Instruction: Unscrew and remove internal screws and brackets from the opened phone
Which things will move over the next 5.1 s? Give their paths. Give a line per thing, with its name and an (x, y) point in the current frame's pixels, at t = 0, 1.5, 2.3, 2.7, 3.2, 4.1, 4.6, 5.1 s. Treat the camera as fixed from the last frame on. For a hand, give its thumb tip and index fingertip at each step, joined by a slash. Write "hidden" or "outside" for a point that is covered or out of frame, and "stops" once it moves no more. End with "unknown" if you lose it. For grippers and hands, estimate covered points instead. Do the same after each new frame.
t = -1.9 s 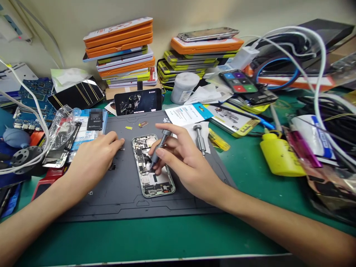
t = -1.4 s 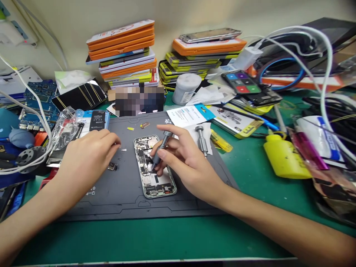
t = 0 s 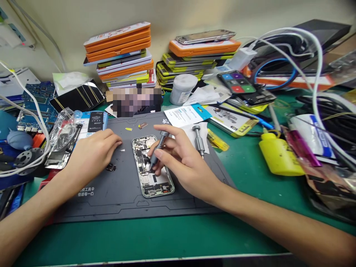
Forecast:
dark grey precision screwdriver: (157, 151) (162, 148) (162, 148) (162, 149) (162, 150) (162, 149) (157, 159) (150, 160)
left hand: (116, 142)/(117, 144) (133, 173)/(143, 175) (137, 173)/(142, 176) (134, 173)/(141, 174) (134, 173)/(142, 175) (138, 173)/(142, 175) (133, 159)/(137, 159) (134, 159)/(133, 163)
right hand: (155, 150)/(153, 129) (158, 147)/(156, 127) (157, 146)/(157, 128) (157, 146)/(157, 128) (157, 147)/(157, 129) (157, 147)/(158, 128) (151, 169)/(149, 142) (147, 171)/(142, 145)

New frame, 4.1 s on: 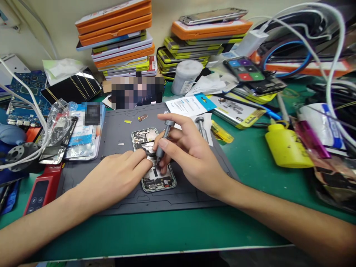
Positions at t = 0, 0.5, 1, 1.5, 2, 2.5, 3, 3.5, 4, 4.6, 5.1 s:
dark grey precision screwdriver: (163, 142) (157, 152) (150, 153) (143, 158) (142, 164) (144, 160) (151, 166) (143, 175) (146, 170) (169, 150) (157, 165)
left hand: (137, 167)/(142, 170) (131, 153)/(136, 153) (132, 153)/(132, 157) (128, 153)/(129, 158) (127, 156)/(128, 167) (130, 155)/(130, 157) (131, 155)/(130, 161) (132, 158)/(129, 164) (133, 159)/(130, 166) (145, 173)/(139, 179) (141, 166)/(127, 179)
right hand: (157, 140)/(158, 119) (151, 164)/(150, 135) (147, 165)/(141, 137) (142, 169)/(128, 146) (148, 173)/(126, 156) (147, 170)/(136, 143) (154, 175)/(147, 145) (147, 184)/(132, 162) (155, 178)/(136, 155) (166, 162)/(175, 124) (156, 175)/(149, 147)

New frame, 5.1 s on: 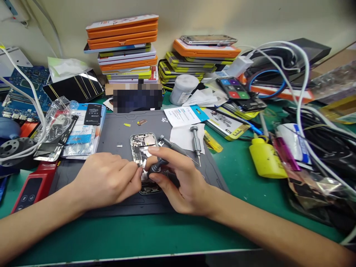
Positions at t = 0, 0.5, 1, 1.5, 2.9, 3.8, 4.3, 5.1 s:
dark grey precision screwdriver: (157, 166) (149, 177) (151, 176) (168, 166) (178, 147) (176, 148) (175, 148) (173, 148)
left hand: (141, 167)/(125, 180) (137, 166)/(132, 173) (134, 163)/(135, 169) (137, 168)/(147, 173) (136, 167)/(143, 171) (143, 184)/(141, 184) (140, 181)/(142, 181) (114, 152)/(109, 159)
right hand: (154, 177)/(153, 149) (148, 184)/(138, 167) (158, 182)/(142, 166) (155, 177)/(164, 153) (167, 158)/(179, 127) (166, 158)/(177, 128) (165, 159)/(175, 128) (164, 160)/(173, 128)

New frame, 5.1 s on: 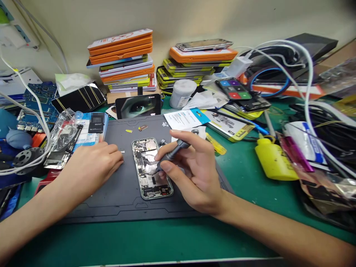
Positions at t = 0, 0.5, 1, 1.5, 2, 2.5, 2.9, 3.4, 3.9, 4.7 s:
dark grey precision screwdriver: (171, 154) (170, 154) (171, 154) (172, 154) (170, 154) (170, 154) (170, 154) (170, 154) (158, 167) (149, 166)
left hand: (117, 158)/(113, 164) (120, 160)/(122, 164) (119, 158)/(122, 162) (119, 159)/(123, 162) (112, 161)/(123, 164) (106, 161)/(121, 164) (111, 159)/(122, 163) (108, 156)/(122, 161) (133, 170)/(133, 172) (126, 180)/(134, 173)
right hand: (164, 165)/(169, 136) (164, 164)/(169, 137) (165, 164)/(168, 137) (164, 165)/(167, 137) (165, 164)/(167, 136) (165, 164)/(167, 137) (165, 164)/(167, 136) (165, 164)/(167, 136) (152, 180)/(154, 152) (147, 174)/(144, 150)

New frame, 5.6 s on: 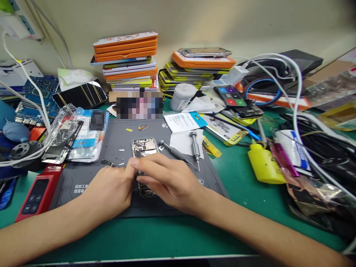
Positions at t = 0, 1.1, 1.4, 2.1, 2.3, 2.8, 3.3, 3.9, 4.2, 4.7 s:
dark grey precision screwdriver: (142, 174) (155, 157) (150, 162) (150, 160) (149, 161) (144, 168) (150, 164) (186, 141) (193, 128) (185, 136)
left hand: (123, 182)/(133, 174) (133, 180)/(131, 174) (132, 180)/(128, 178) (134, 180)/(128, 179) (133, 180)/(129, 179) (135, 179)/(132, 177) (134, 179)/(132, 173) (140, 178)/(134, 186) (145, 193)/(141, 200) (150, 207)/(134, 217)
right hand: (147, 176)/(128, 162) (153, 167)/(152, 137) (148, 172)/(145, 144) (148, 170)/(145, 142) (147, 171)/(142, 146) (153, 175)/(135, 158) (148, 174)/(146, 149) (180, 148)/(191, 112) (183, 128)/(175, 117) (179, 132)/(176, 125)

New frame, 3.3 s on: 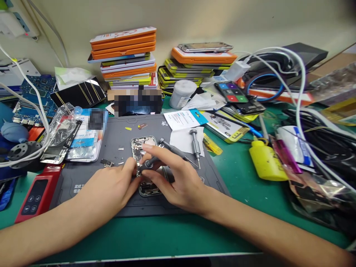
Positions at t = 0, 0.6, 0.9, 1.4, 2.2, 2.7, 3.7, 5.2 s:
dark grey precision screwdriver: (149, 163) (185, 139) (192, 125) (185, 134) (164, 160) stops
silver-grey precision screwdriver: (196, 146) hidden hidden hidden (200, 136) (176, 146) hidden (155, 174)
white wipe cloth: (186, 140) (186, 140) (186, 140) (186, 140) (186, 140) (153, 160) (191, 112) (191, 112)
left hand: (133, 178)/(132, 172) (139, 177)/(133, 185) (145, 193)/(141, 199) (150, 206)/(134, 216) (156, 218)/(139, 219) (152, 225)/(145, 228) (151, 217)/(147, 218) (137, 173)/(135, 178)
right hand: (147, 173)/(144, 149) (180, 146)/(191, 109) (183, 126)/(175, 115) (178, 130)/(175, 122) (206, 135)/(208, 140) (174, 149)/(171, 135) unknown

